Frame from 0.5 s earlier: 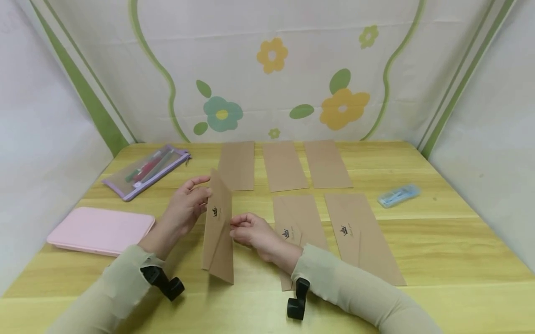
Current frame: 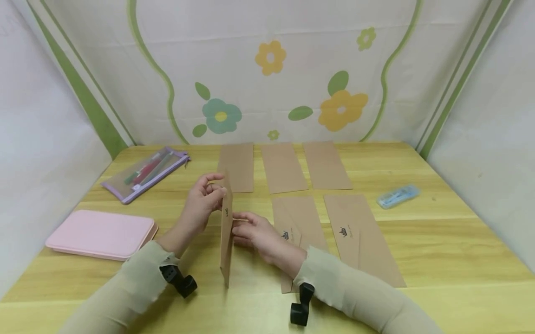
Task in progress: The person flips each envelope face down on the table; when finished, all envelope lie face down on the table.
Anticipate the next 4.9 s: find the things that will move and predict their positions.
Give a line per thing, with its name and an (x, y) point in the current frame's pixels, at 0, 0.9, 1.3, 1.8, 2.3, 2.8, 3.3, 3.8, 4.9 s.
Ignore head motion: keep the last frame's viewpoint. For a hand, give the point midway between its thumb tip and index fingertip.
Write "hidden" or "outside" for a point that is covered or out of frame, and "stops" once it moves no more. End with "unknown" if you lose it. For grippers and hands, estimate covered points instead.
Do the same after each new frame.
brown paper envelope: (227, 225) (228, 225) (222, 231) (227, 218) (225, 216) (224, 230) (220, 238) stops
left hand: (223, 184) (229, 186) (231, 190) (212, 189) (201, 200) (204, 213) (202, 223) (201, 222) (240, 212)
right hand: (230, 224) (222, 229) (229, 237) (239, 230) (246, 227) (247, 234) (243, 240) (241, 237) (268, 228)

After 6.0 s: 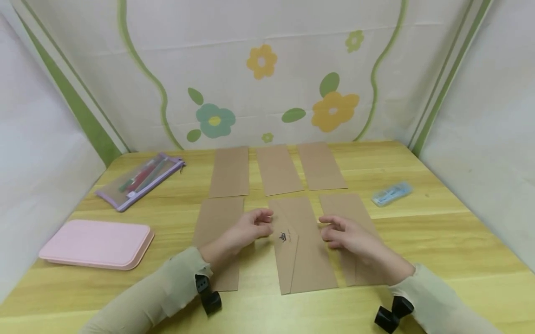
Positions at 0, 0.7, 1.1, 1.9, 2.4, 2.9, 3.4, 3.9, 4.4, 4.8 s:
brown paper envelope: (298, 242) (298, 242) (298, 242) (286, 238) (278, 234) (276, 229) (278, 227) (281, 227) (285, 229) (286, 230)
left hand: (273, 223) (272, 221) (271, 222) (264, 216) (260, 208) (262, 200) (270, 196) (274, 196) (280, 199) (282, 199)
right hand: (321, 228) (322, 226) (320, 227) (306, 231) (295, 232) (287, 233) (284, 231) (281, 225) stops

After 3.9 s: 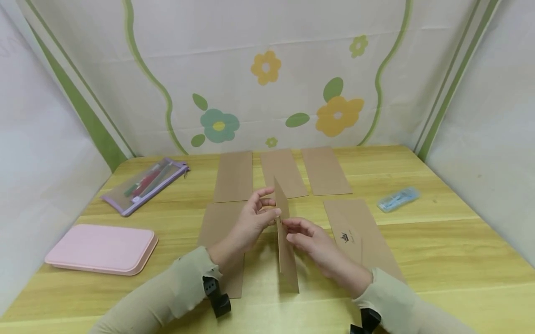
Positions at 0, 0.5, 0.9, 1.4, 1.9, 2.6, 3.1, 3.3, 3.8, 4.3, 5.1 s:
brown paper envelope: (285, 233) (289, 235) (290, 236) (293, 235) (295, 234) (289, 230) (285, 222) (284, 225) (287, 238) (292, 246) (294, 247)
left hand: (277, 202) (284, 204) (286, 204) (286, 204) (287, 205) (279, 204) (252, 203) (254, 207) (263, 216) (267, 227) (269, 229)
right hand: (285, 231) (285, 228) (285, 229) (291, 229) (299, 229) (308, 227) (311, 224) (312, 226) (310, 232) (312, 238) (311, 237)

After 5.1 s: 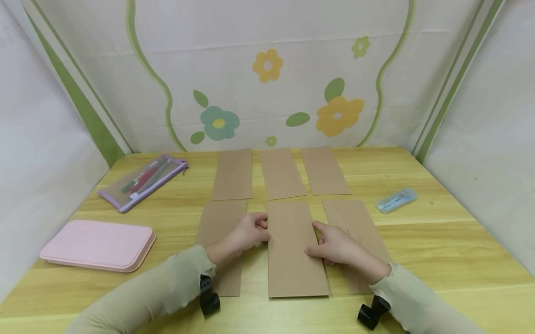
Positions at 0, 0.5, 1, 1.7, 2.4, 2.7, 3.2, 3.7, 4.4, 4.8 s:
brown paper envelope: (360, 242) (360, 242) (360, 242) (360, 242) (360, 242) (360, 242) (358, 240) (355, 240) (342, 237) (337, 236)
left hand: (268, 228) (268, 228) (271, 227) (308, 224) (334, 228) (338, 231) (336, 227) (334, 222) (325, 212) (324, 209)
right hand: (310, 237) (309, 236) (309, 234) (335, 221) (376, 219) (375, 223) (379, 221) (377, 221) (356, 222) (346, 224)

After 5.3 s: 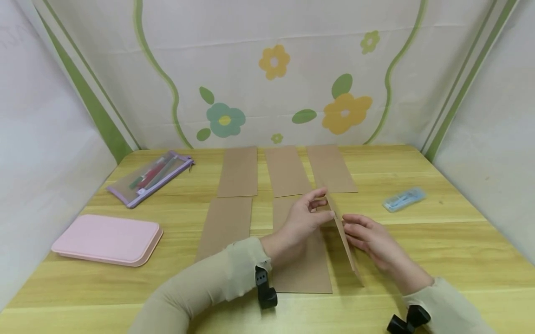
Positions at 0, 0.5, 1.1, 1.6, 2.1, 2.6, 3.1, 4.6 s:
brown paper envelope: (343, 234) (344, 232) (347, 231) (348, 231) (349, 231) (357, 212) (358, 202) (357, 238)
left hand: (333, 202) (341, 199) (347, 199) (347, 200) (349, 198) (336, 196) (326, 192) (327, 220)
right hand: (347, 221) (344, 224) (352, 229) (351, 232) (360, 232) (384, 217) (395, 209) (374, 224)

